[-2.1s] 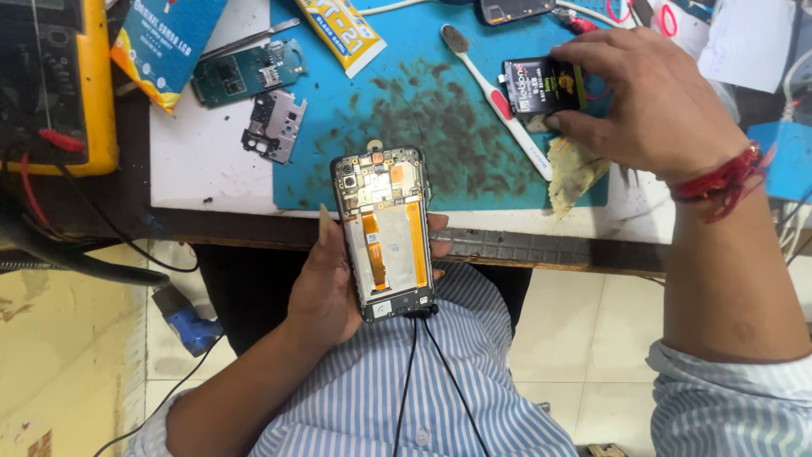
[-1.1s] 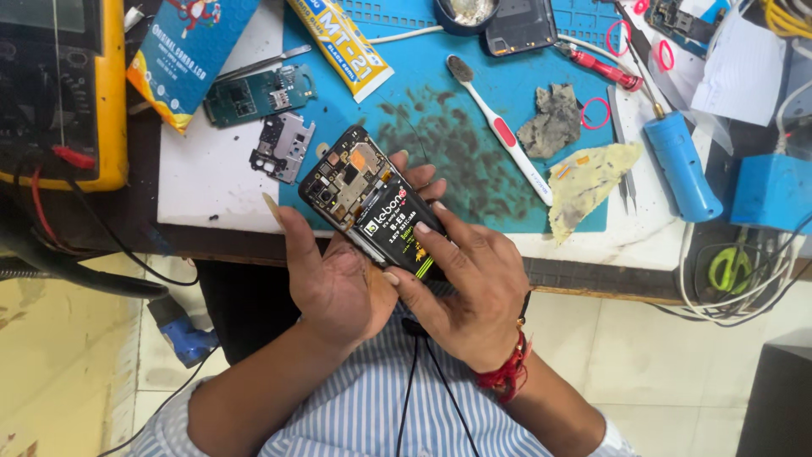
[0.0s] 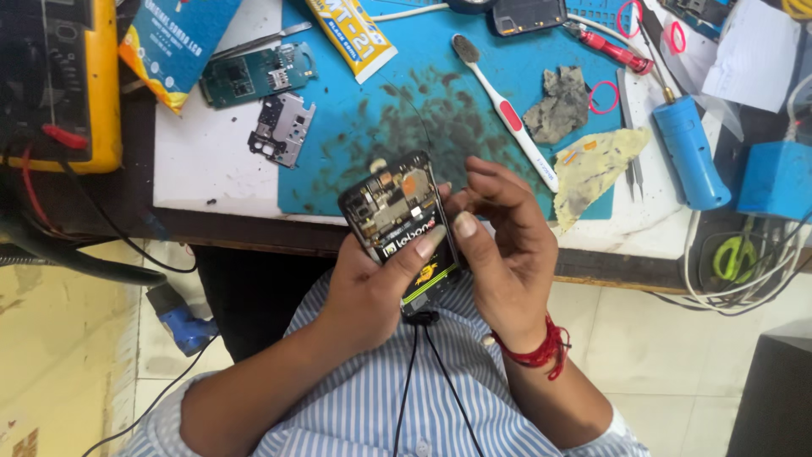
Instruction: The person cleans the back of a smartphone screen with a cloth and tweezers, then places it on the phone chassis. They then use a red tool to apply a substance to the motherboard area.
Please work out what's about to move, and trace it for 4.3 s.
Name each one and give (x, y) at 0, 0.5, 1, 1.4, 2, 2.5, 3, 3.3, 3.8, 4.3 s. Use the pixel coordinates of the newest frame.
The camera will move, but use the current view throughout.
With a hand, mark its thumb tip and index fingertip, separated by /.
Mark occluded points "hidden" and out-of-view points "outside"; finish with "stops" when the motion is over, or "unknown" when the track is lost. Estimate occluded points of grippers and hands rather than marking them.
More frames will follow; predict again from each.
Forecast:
opened smartphone: (402, 231) (418, 237) (416, 241) (419, 251) (417, 251) (415, 252) (419, 250) stops
black phone battery: (415, 254) (427, 260) (424, 268) (430, 286) (428, 279) (427, 282) (428, 275) (427, 271) stops
left hand: (429, 241)/(439, 197) (440, 262)/(451, 222) (431, 276)/(452, 236) (433, 266)/(457, 261) (428, 280)/(442, 279) (428, 277)/(455, 242) (429, 278)/(442, 267) (428, 280)/(437, 273) (431, 277)/(442, 261) (429, 277)/(448, 229)
right hand: (464, 221)/(474, 181) (444, 221)/(456, 188) (441, 224)/(452, 193) (448, 237)/(457, 203) (441, 238)/(453, 201) (446, 239)/(456, 209) (448, 238)/(458, 207) (444, 239)/(454, 208) (450, 242)/(457, 203) (442, 239)/(462, 197)

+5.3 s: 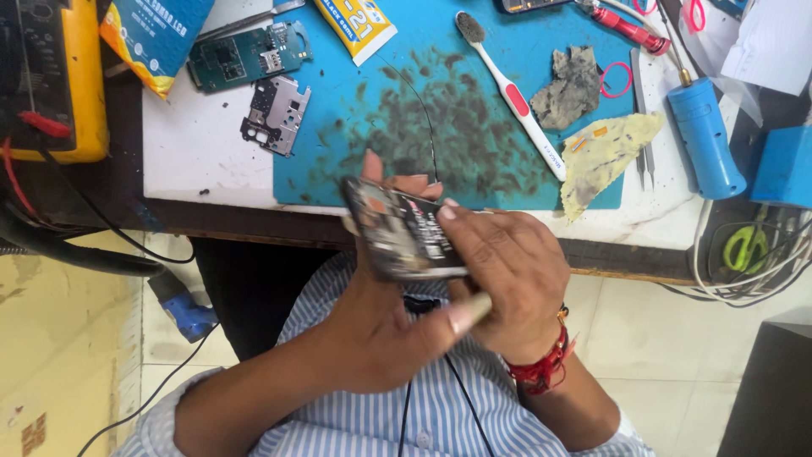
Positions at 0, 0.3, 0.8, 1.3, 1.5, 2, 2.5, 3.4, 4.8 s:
opened smartphone: (419, 236) (442, 289) (435, 299) (428, 298) (427, 296) (420, 270) (402, 244) (405, 267) (400, 261)
black phone battery: (440, 237) (461, 266) (452, 276) (444, 277) (444, 277) hidden hidden hidden hidden
left hand: (456, 311)/(389, 186) (413, 297)/(419, 261) (420, 311)/(418, 288) (416, 300)/(409, 284) (416, 301)/(408, 285) (414, 280)/(410, 257) (402, 230)/(410, 220) (407, 241)/(414, 233) (408, 233)/(413, 226)
right hand: (448, 265)/(453, 213) (475, 261)/(465, 232) (450, 276)/(450, 245) (438, 285)/(438, 250) (435, 287)/(437, 251) (446, 278)/(446, 247) (437, 298)/(435, 264) (446, 271)/(440, 272) (444, 263)/(438, 264)

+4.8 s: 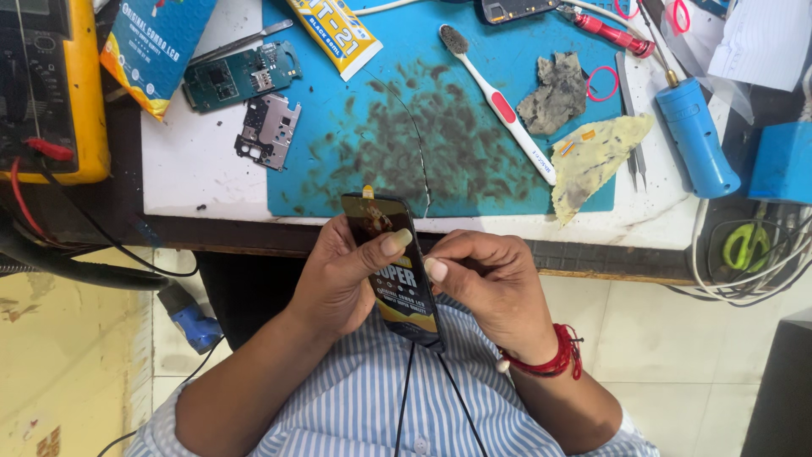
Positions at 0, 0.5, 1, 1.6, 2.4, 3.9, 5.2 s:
opened smartphone: (391, 267) (391, 266) (392, 265) (392, 265) (392, 265) (371, 235) (391, 188)
left hand: (397, 238)/(402, 231) (396, 238)/(402, 233) (397, 238)/(403, 233) (399, 238)/(403, 233) (399, 238)/(402, 231) (362, 199)/(363, 180) (386, 219)/(404, 208)
right hand: (435, 267)/(429, 268) (436, 266)/(431, 266) (437, 265)/(431, 266) (437, 266)/(431, 267) (437, 265)/(429, 264) (440, 265)/(424, 249) (511, 240)/(435, 264)

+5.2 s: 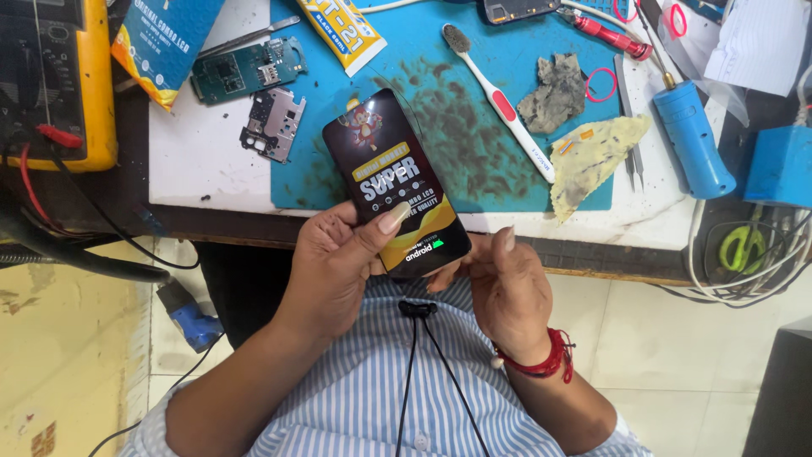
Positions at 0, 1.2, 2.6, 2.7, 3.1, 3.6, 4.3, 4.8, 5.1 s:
opened smartphone: (396, 184) (400, 169) (394, 178) (400, 180) (421, 170) (420, 174) (403, 198) stops
left hand: (390, 215)/(408, 204) (415, 245)/(426, 229) (420, 248)/(431, 234) (426, 250)/(437, 237) (434, 266)/(444, 247) (445, 279)/(442, 261) (390, 206)/(367, 248) (391, 206)/(349, 258) (392, 208)/(351, 256)
right hand: (514, 237)/(438, 260) (455, 248)/(444, 238) (440, 260)/(436, 243) (444, 259)/(438, 248) (468, 245)/(457, 230) (480, 240)/(462, 241) (471, 246)/(449, 247) (469, 245)/(446, 242) (467, 245)/(445, 237)

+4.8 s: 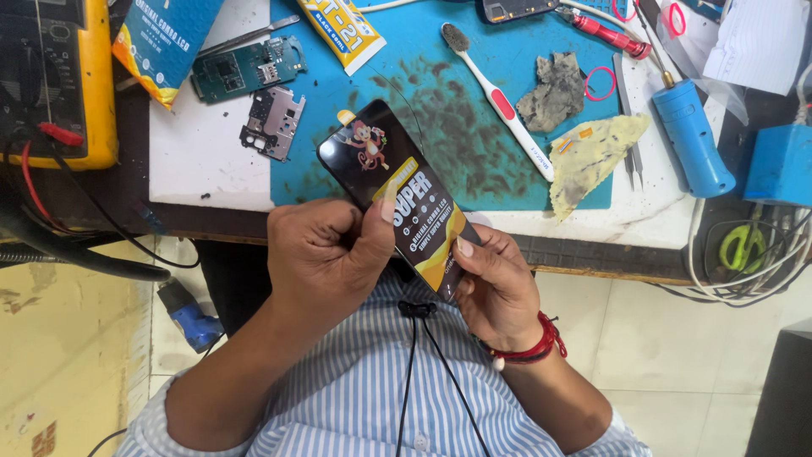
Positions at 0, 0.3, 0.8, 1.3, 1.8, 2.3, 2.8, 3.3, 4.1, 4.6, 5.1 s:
opened smartphone: (401, 201) (400, 200) (393, 198) (389, 210) (382, 210) (399, 211) (405, 207) (442, 152) (431, 160) stops
metal motherboard cover plate: (273, 123) (273, 123) (273, 123) (273, 123) (273, 123) (273, 123) (273, 123) (273, 123) (273, 123) (265, 129) (261, 142)
left hand: (391, 204)/(348, 256) (391, 207)/(351, 255) (343, 185)/(358, 165) (351, 197)/(362, 177) (338, 187)/(353, 176) (375, 227)/(382, 194) (402, 237)/(415, 214) (327, 224)/(327, 205) (289, 169)/(228, 127) (268, 168)/(226, 129) (250, 157)/(250, 149)
right hand: (469, 244)/(446, 241) (466, 244)/(445, 236) (453, 255)/(437, 240) (439, 252)/(426, 230) (434, 259)/(423, 239) (440, 264)/(429, 244) (444, 255)/(441, 233) (487, 189)/(480, 153) (493, 196)/(498, 180) (494, 194)/(496, 181) (471, 205)/(477, 188)

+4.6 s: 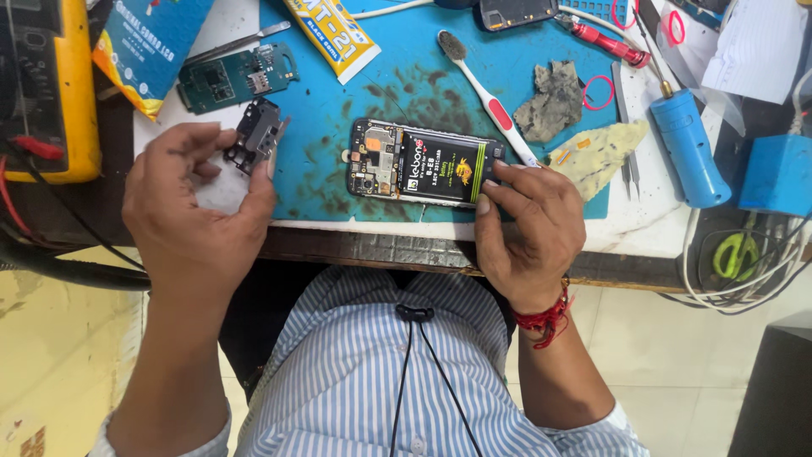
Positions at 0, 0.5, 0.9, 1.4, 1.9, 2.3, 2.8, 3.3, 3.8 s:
metal motherboard cover plate: (255, 136) (252, 148) (382, 178) (376, 158) (376, 156) (373, 155) (369, 143) (374, 143) (378, 153)
left hand: (259, 175)/(216, 136) (241, 164)/(241, 155) (395, 243)/(377, 226) (375, 217)/(333, 183) (372, 209)/(344, 183) (374, 209)/(345, 182) (372, 211)/(362, 161) (394, 234)/(371, 148) (406, 232)/(378, 150)
right hand: (488, 197)/(491, 185) (466, 210)/(472, 193) (406, 164)/(400, 143) (370, 138)/(372, 116) (368, 140)/(376, 113) (376, 161)/(381, 118) (382, 176)/(374, 116) (387, 177)/(382, 116) (599, 69)/(600, 42)

